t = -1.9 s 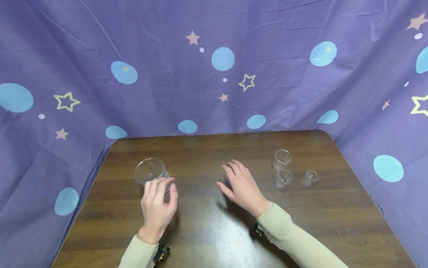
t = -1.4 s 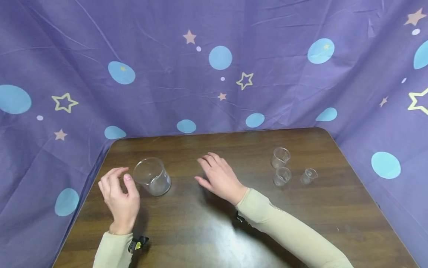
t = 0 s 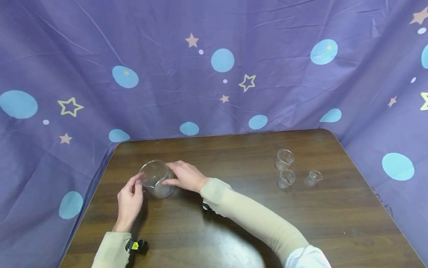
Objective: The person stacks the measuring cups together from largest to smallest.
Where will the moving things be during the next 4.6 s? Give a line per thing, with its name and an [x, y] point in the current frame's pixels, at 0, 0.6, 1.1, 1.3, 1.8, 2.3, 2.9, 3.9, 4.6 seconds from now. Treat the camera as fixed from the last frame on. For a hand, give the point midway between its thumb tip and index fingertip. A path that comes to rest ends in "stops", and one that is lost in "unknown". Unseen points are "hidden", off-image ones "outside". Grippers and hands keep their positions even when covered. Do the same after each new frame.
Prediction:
large clear measuring cup: [158, 179] [169, 178] [180, 178] [186, 177] [201, 177] [215, 180] [224, 182] [226, 186] [227, 186]
left hand: [136, 177] [148, 176] [160, 177] [168, 177] [187, 177] [203, 177] [215, 176] [220, 181] [221, 182]
right hand: [159, 175] [170, 172] [183, 171] [189, 171] [205, 172] [219, 174] [229, 176] [231, 182] [233, 181]

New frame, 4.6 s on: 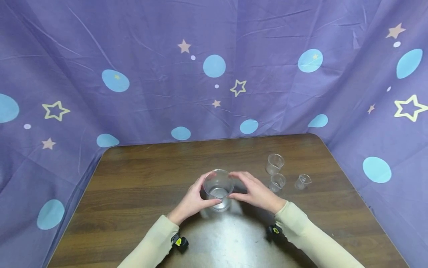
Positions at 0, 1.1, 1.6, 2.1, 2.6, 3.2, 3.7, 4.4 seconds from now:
right hand: [225, 185] [272, 157] [271, 160] [271, 163] [272, 163] [275, 156] [272, 158] [264, 160]

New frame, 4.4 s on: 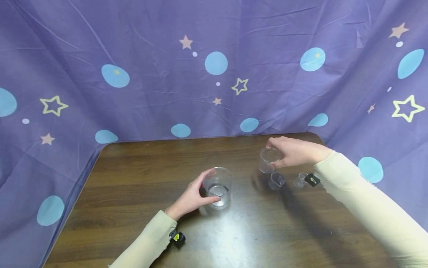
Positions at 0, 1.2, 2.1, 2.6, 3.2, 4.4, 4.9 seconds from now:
medium clear measuring cup: [269, 160] [251, 165] [227, 168] [221, 177] [219, 183] [217, 187] [217, 188]
right hand: [265, 159] [247, 163] [223, 167] [216, 177] [214, 182] [212, 186] [212, 187]

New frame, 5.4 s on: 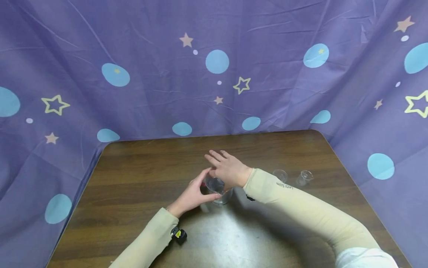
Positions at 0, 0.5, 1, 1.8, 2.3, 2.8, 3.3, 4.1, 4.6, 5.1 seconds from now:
small clear measuring cup: hidden hidden hidden [279, 181] [279, 181] [279, 181] [280, 178] [281, 176] [278, 175] [272, 174]
right hand: [213, 184] [213, 184] [213, 183] [240, 170] [260, 171] [274, 174] [276, 177] [279, 178] [275, 175] [269, 173]

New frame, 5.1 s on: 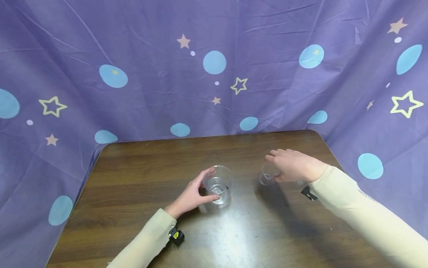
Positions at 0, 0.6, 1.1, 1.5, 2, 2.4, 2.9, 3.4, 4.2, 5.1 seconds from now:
small clear measuring cup: [269, 173] [258, 171] [249, 169] [238, 169] [226, 171] [220, 175] [219, 180] [217, 184] [218, 187] [218, 187]
right hand: [267, 172] [256, 170] [247, 167] [235, 167] [223, 169] [217, 171] [215, 178] [212, 183] [213, 185] [212, 181]

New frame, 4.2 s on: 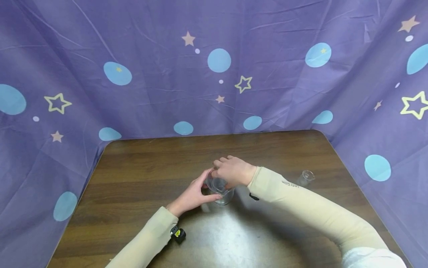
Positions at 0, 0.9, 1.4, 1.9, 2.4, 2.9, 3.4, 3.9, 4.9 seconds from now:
right hand: [216, 184] [215, 180] [222, 178] [237, 174] [252, 172] [272, 171] [292, 172] [304, 170] [303, 174]

